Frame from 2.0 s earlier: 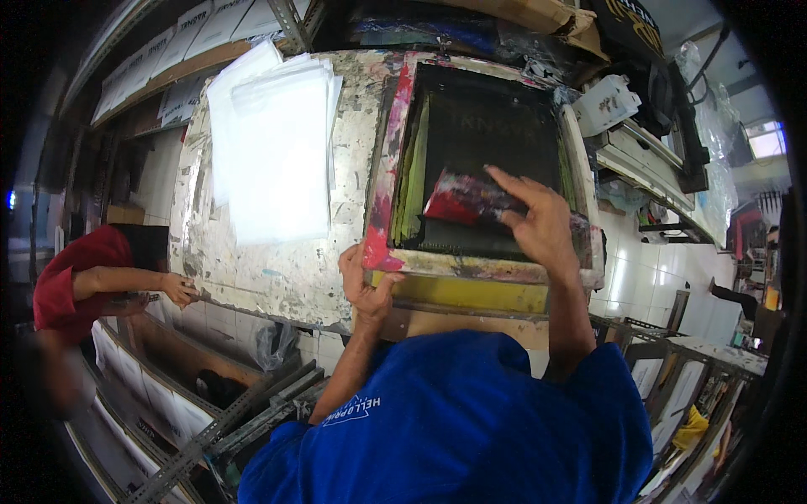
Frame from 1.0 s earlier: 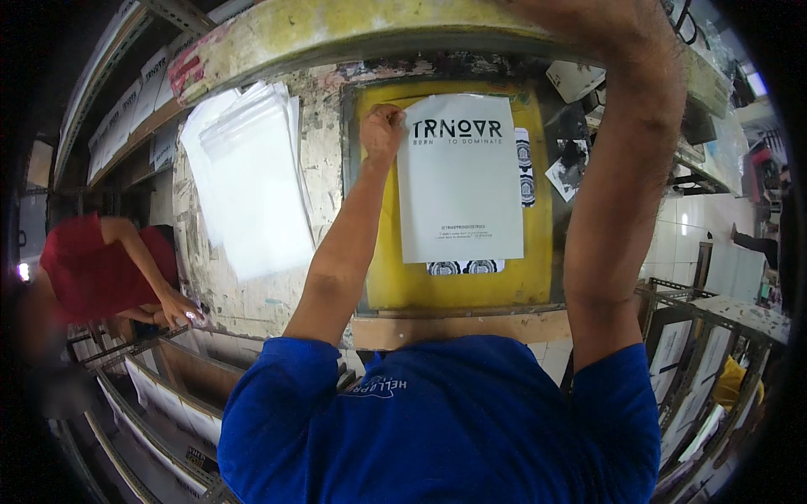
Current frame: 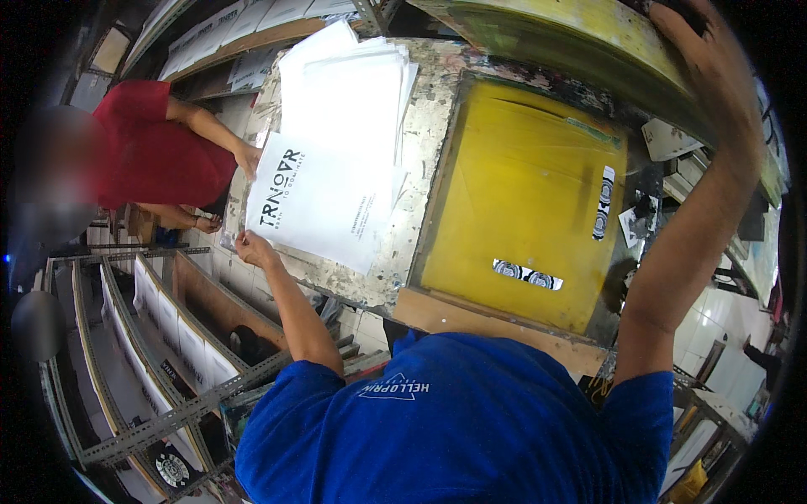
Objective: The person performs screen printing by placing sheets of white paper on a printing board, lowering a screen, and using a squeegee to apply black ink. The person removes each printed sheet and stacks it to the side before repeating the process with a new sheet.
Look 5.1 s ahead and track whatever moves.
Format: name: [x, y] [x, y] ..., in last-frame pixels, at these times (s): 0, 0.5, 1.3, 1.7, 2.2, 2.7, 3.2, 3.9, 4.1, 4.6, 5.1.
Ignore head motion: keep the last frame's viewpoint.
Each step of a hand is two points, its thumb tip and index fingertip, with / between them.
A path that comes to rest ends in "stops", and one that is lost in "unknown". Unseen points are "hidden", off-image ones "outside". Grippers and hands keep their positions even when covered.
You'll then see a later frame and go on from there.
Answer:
wooden screen printing frame: [593, 53] [589, 55] [597, 50] [611, 52] [606, 59] [576, 143] [546, 180] [539, 178] [538, 176] [544, 172] [571, 165]
ink-stained red squeegee: hidden hidden hidden hidden hidden [601, 116] [533, 258] [563, 113] [562, 94] [558, 148] [579, 231]
white paper sheet: [322, 202] [192, 244] [192, 244] [192, 244] [192, 244] hidden hidden hidden hidden hidden hidden
white paper sheet: hidden [346, 143] [437, 180] [534, 173] [547, 193] [555, 226] stops
left hand: [248, 226]/[244, 228] [386, 198]/[376, 186] [442, 212]/[432, 184] [540, 215]/[545, 184] [550, 240]/[560, 209] [498, 220]/[433, 133] [456, 273]/[438, 236] [453, 278]/[437, 245] [453, 278]/[437, 245] [451, 274]/[437, 246] [446, 217]/[403, 180]
right hand: [655, 15]/outside [645, 9]/outside [647, 9]/outside outside outside [619, 154]/[617, 82] [526, 263]/[521, 224] [559, 119]/[552, 83] [560, 96]/[552, 68] [554, 153]/[542, 128] [564, 265]/[574, 203]

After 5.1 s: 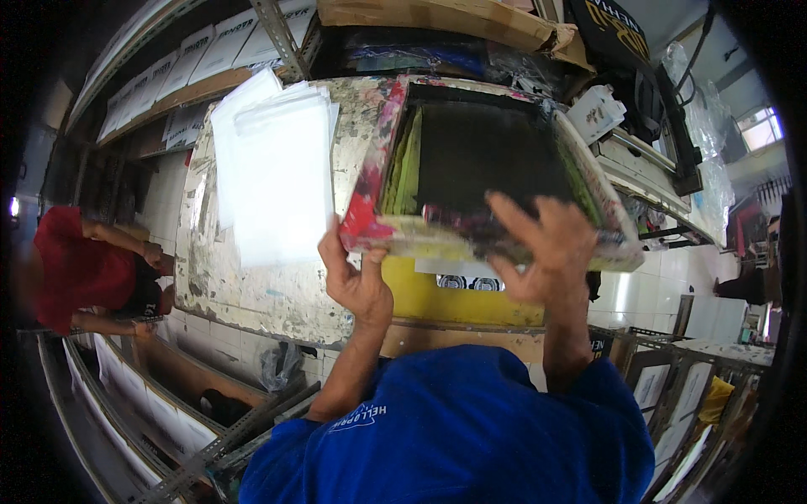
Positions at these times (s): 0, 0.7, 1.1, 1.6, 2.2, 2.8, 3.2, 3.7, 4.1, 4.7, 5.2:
wooden screen printing frame: [485, 170] [514, 64] [486, 46] [478, 61] [483, 56] [492, 54] [500, 64] [502, 79] [498, 81] [471, 179] [468, 191]
ink-stained red squeegee: [504, 227] [539, 27] [546, 16] [528, 14] [528, 11] hidden hidden hidden hidden [493, 212] [475, 264]
white paper sheet: [456, 267] [477, 202] [444, 179] [276, 232] [156, 238] [156, 238] [156, 238] [156, 238] [156, 238] hidden hidden
white paper sheet: hidden hidden hidden hidden [294, 185] [445, 183] [470, 200] [474, 204] [474, 203] [463, 268] hidden
left hand: [379, 244]/[334, 216] [426, 137]/[422, 131] [342, 154]/[341, 155] [210, 272]/[209, 273] [345, 229]/[343, 222] [470, 237]/[475, 211] [493, 259]/[499, 232] [476, 253]/[477, 221] [446, 249]/[440, 219] [410, 259]/[347, 207] [405, 296]/[377, 264]
right hand: [499, 261]/[493, 201] [525, 51]/[519, 1] [529, 38]/[522, 3] [548, 39]/outside [547, 34]/outside [522, 31]/outside [521, 26]/[523, 2] [519, 29]/[518, 3] [519, 26]/outside [514, 222]/[501, 178] [472, 277]/[455, 239]

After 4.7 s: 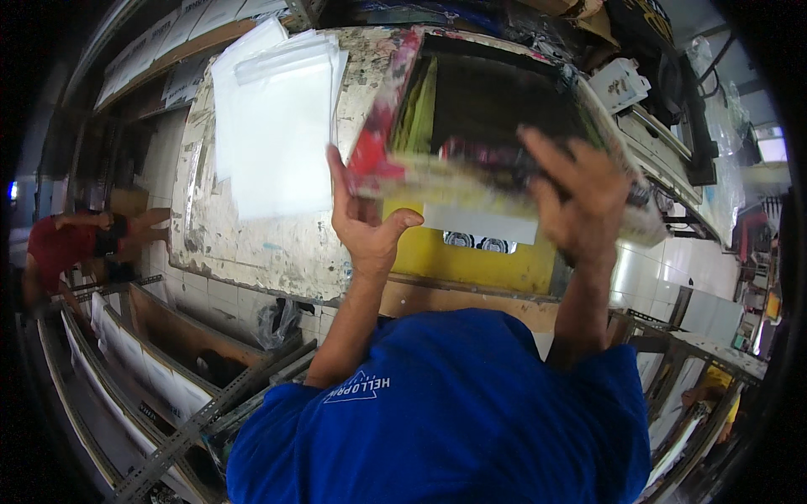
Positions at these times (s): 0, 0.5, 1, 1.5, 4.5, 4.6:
wooden screen printing frame: [494, 126] [483, 147] [477, 143] [480, 144] hidden [517, 7]
ink-stained red squeegee: [517, 164] [486, 224] [495, 97] [496, 57] hidden hidden
left hand: [421, 209]/[353, 150] [410, 252]/[383, 217] [407, 259]/[382, 226] [408, 258]/[383, 226] [331, 195]/[323, 187] [329, 191]/[321, 184]
right hand: [538, 178]/[529, 127] [482, 237]/[467, 195] [494, 106]/[483, 68] [487, 59]/[475, 34] unknown

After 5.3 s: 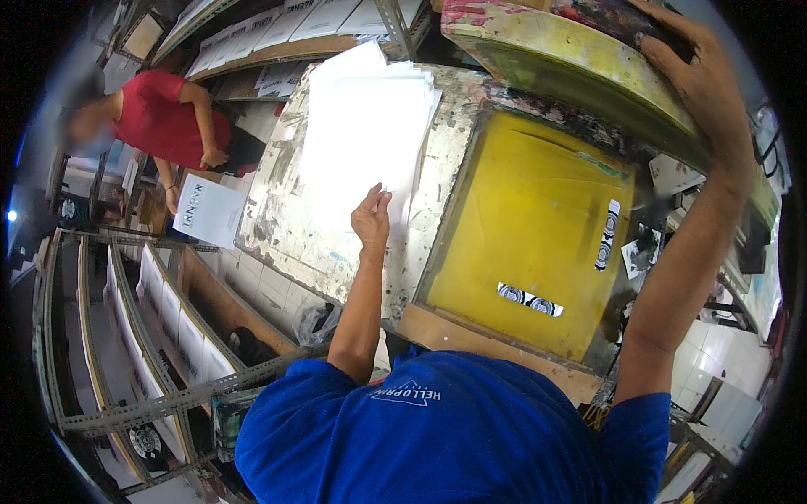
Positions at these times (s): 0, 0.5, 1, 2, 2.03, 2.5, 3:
wooden screen printing frame: [593, 76] [604, 76] [625, 95] [564, 207] [559, 210] [554, 208] [547, 208]
ink-stained red squeegee: [624, 23] hidden hidden [556, 263] [550, 266] [548, 254] [574, 141]
white paper sheet: [366, 154] [498, 195] [561, 217] hidden hidden hidden hidden
left hand: [392, 196]/[388, 190] [507, 239]/[512, 207] [556, 266]/[570, 235] [471, 285]/[441, 229] [468, 292]/[442, 238] [461, 295]/[447, 259] [461, 302]/[444, 265]
right hand: [642, 42]/[632, 7] [640, 30]/[637, 4] [655, 37]/[635, 7] [560, 275]/[556, 233] [554, 276]/[551, 237] [544, 264]/[540, 223] [572, 148]/[564, 112]

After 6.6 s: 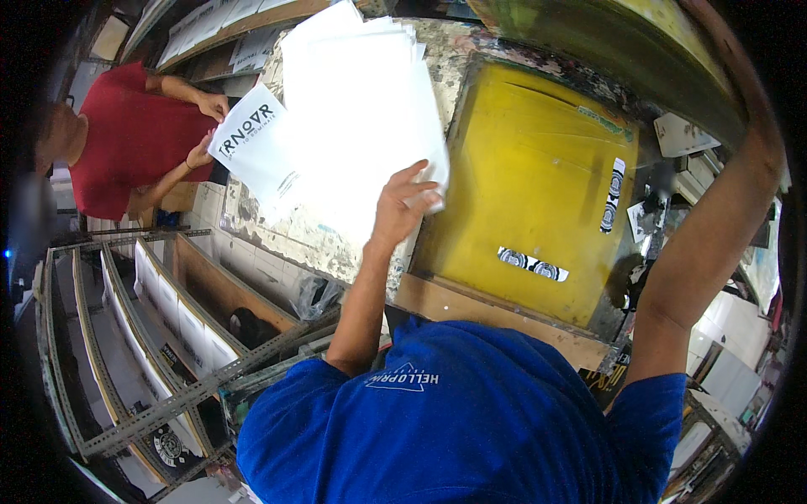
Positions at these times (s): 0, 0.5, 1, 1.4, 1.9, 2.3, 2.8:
wooden screen printing frame: hidden hidden [628, 59] [592, 72] [553, 170] [549, 164] [545, 167]
ink-stained red squeegee: hidden hidden hidden hidden [541, 249] [555, 191] [570, 88]
white paper sheet: [378, 151] [522, 158] [550, 181] [565, 185] hidden hidden hidden
left hand: [436, 198]/[435, 185] [541, 212]/[550, 181] [559, 239]/[572, 210] [556, 209]/[521, 134] [461, 261]/[437, 219] [457, 263]/[440, 226] [457, 265]/[439, 230]

